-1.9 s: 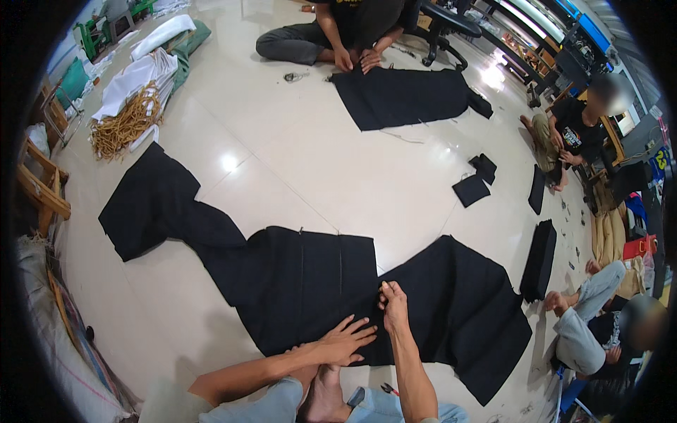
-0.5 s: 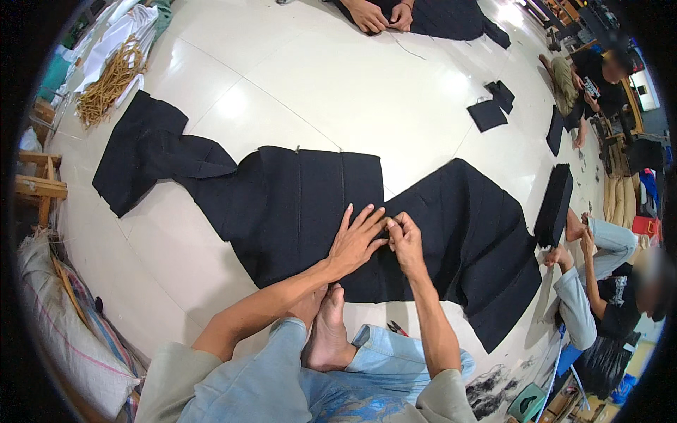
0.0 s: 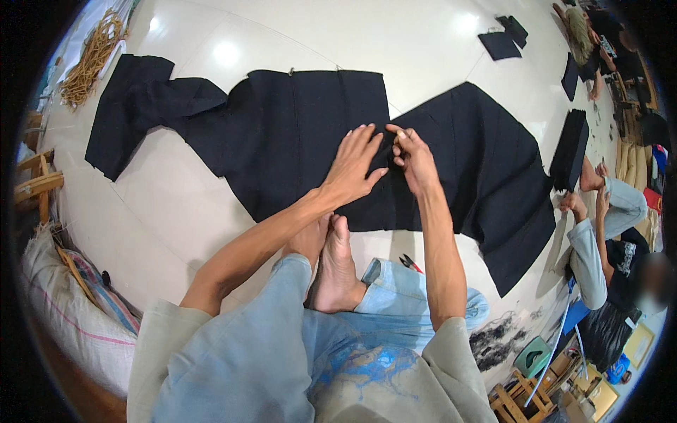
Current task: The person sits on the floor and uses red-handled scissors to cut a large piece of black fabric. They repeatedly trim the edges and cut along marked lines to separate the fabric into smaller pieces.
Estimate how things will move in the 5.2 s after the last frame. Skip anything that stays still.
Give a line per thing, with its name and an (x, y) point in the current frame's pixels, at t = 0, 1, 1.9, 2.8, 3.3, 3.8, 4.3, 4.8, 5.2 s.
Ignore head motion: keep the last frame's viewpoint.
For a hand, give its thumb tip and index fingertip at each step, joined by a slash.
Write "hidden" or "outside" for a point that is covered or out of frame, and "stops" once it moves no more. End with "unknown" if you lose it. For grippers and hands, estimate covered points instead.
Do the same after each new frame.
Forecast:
crumpled black fabric strip: (254, 137) (258, 132) (261, 134) (261, 134) (261, 134) (261, 134) (256, 123) (245, 129) (251, 117)
long black fabric strip: (474, 174) (474, 174) (474, 174) (474, 174) (474, 174) (474, 174) (474, 174) (481, 148) (482, 154)
left hand: (383, 171)/(386, 141) (334, 231)/(324, 212) (383, 178)/(386, 145) (353, 126)/(357, 99) (335, 103)/(344, 79) (337, 104)/(338, 74) (308, 139)/(298, 109) (305, 140)/(293, 114) (406, 207)/(418, 212)
right hand: (400, 133)/(390, 132) (432, 81)/(428, 89) (406, 143)/(406, 154) (525, 330)/(530, 325) (486, 367)/(479, 372) (501, 388)/(497, 393) (446, 242)/(463, 225) (440, 168)/(457, 150) (388, 228)/(390, 222)

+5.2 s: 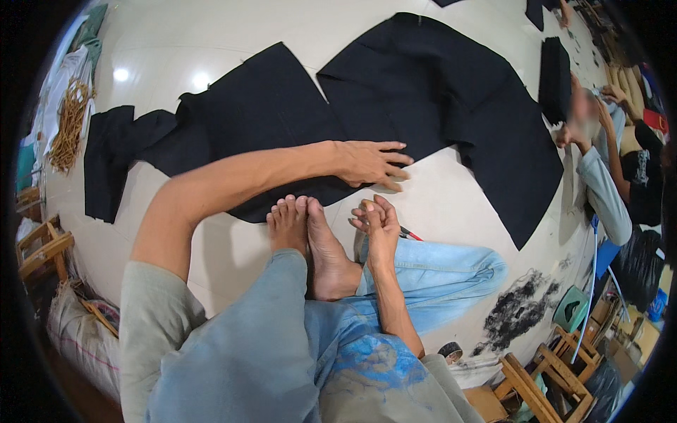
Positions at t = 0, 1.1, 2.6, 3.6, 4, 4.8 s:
left hand: (385, 176)/(399, 178) (356, 101)/(333, 77) (369, 172)/(365, 164) (366, 174)/(364, 166) (367, 177)/(364, 167) (383, 180)/(388, 162)
right hand: (372, 202)/(376, 196) (358, 164)/(358, 193) (362, 182)/(358, 182) (375, 181)/(370, 182) (380, 181)/(374, 188) (431, 267)/(427, 268)

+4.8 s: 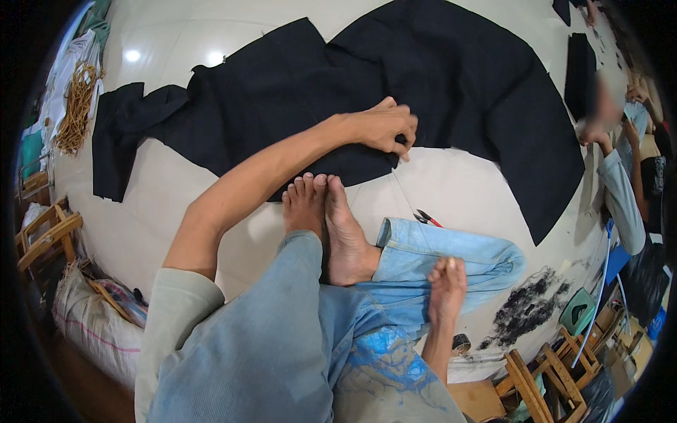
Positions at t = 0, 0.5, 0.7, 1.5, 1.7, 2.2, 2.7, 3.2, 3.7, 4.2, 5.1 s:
crumpled black fabric strip: (222, 118) (221, 118) (221, 118) (221, 118) (221, 118) (221, 118) (172, 113) (158, 101) stops
long black fabric strip: (471, 90) (467, 86) (467, 82) (469, 81) (468, 81) (502, 101) (493, 88) (493, 88) (487, 87) (409, 90) (408, 84)
left hand: (406, 162)/(412, 143) (377, 98)/(379, 69) (380, 88)/(376, 58) (376, 82)/(369, 51) (378, 92)/(360, 55) (410, 95)/(391, 51) (245, 120)/(239, 92) (294, 107)/(280, 81) (362, 71)/(351, 70) (272, 115)/(269, 89) (285, 9)/(255, 2)
right hand: (450, 257)/(446, 257) (397, 179)/(401, 189) (427, 170)/(415, 179) (512, 286)/(500, 297) (551, 311)/(545, 310) (499, 295)/(509, 286) (491, 204)/(499, 191) (492, 199)/(498, 197) (506, 169)/(523, 168) (510, 161)/(528, 164) (487, 134)/(504, 125)

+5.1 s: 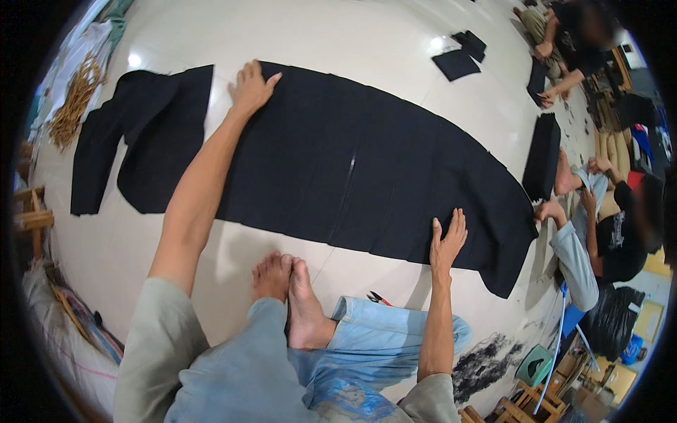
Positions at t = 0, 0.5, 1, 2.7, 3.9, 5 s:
long black fabric strip: (376, 169) (379, 182) (368, 193) (393, 205) (419, 186) (410, 184)
red-handled scissors: (379, 299) (379, 299) (379, 299) (379, 299) (373, 291) (357, 259)
left hand: (279, 78)/(254, 62) (234, 86)/(222, 83) (220, 210)/(217, 196) (272, 179)/(252, 149) (327, 215)/(319, 209) (333, 230)/(325, 242)
right hand: (441, 221)/(459, 211) (470, 217)/(486, 213) (421, 180)/(451, 184) (478, 252)/(493, 255) (378, 291)/(382, 288) (350, 256)/(349, 256)

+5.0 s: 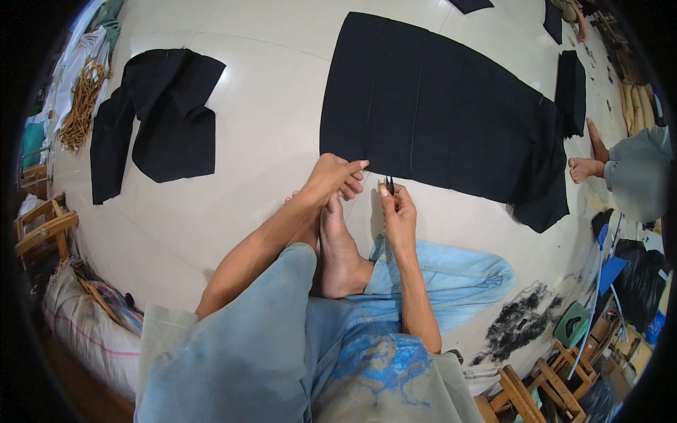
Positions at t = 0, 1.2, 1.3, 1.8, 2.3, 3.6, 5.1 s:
long black fabric strip: (439, 111) (437, 111) (437, 111) (441, 112) (445, 118) (448, 160) (446, 160)
red-handled scissors: (391, 190) (408, 209) (433, 214) (422, 190) (435, 207) hidden (372, 92)
left hand: (363, 164)/(356, 179) (231, 185)/(234, 188) (206, 196)/(202, 189) (395, 182)/(406, 167) (404, 171)/(403, 169) (351, 133)/(352, 108) (365, 93)/(359, 90)
right hand: (384, 189)/(382, 191) (398, 203)/(407, 202) (418, 205)/(425, 203) (414, 184)/(421, 172) (425, 200)/(428, 208) (439, 196)/(434, 207) (377, 85)/(367, 98)

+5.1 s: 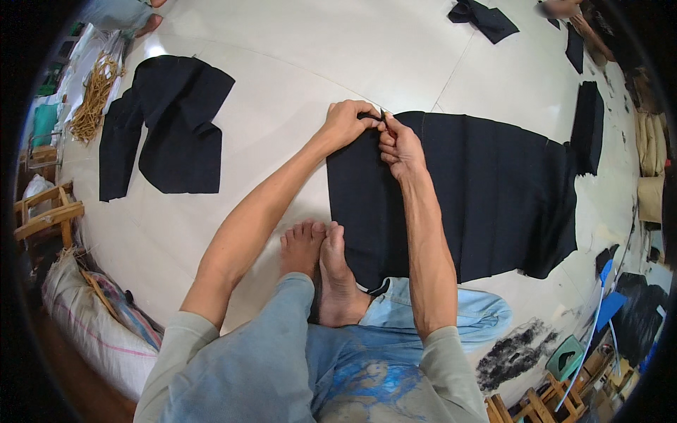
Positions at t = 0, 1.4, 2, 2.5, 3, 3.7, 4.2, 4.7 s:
long black fabric strip: (455, 196) (455, 198) (454, 196) (421, 187) (408, 195) stops
red-handled scissors: (385, 122) (432, 130) (500, 212) (436, 218) (411, 150) (402, 131) stops
left hand: (377, 121)/(372, 116) (417, 119)/(415, 112) (399, 190)/(406, 151) (314, 158)/(325, 129) (393, 122)/(381, 100) (391, 117)/(385, 113) stops
right hand: (390, 113)/(379, 127) (432, 115)/(422, 128) (496, 196)/(503, 195) (428, 211)/(440, 219) (419, 133)/(400, 147) (406, 114)/(389, 126) (405, 113)/(388, 125) (402, 110)/(390, 123)

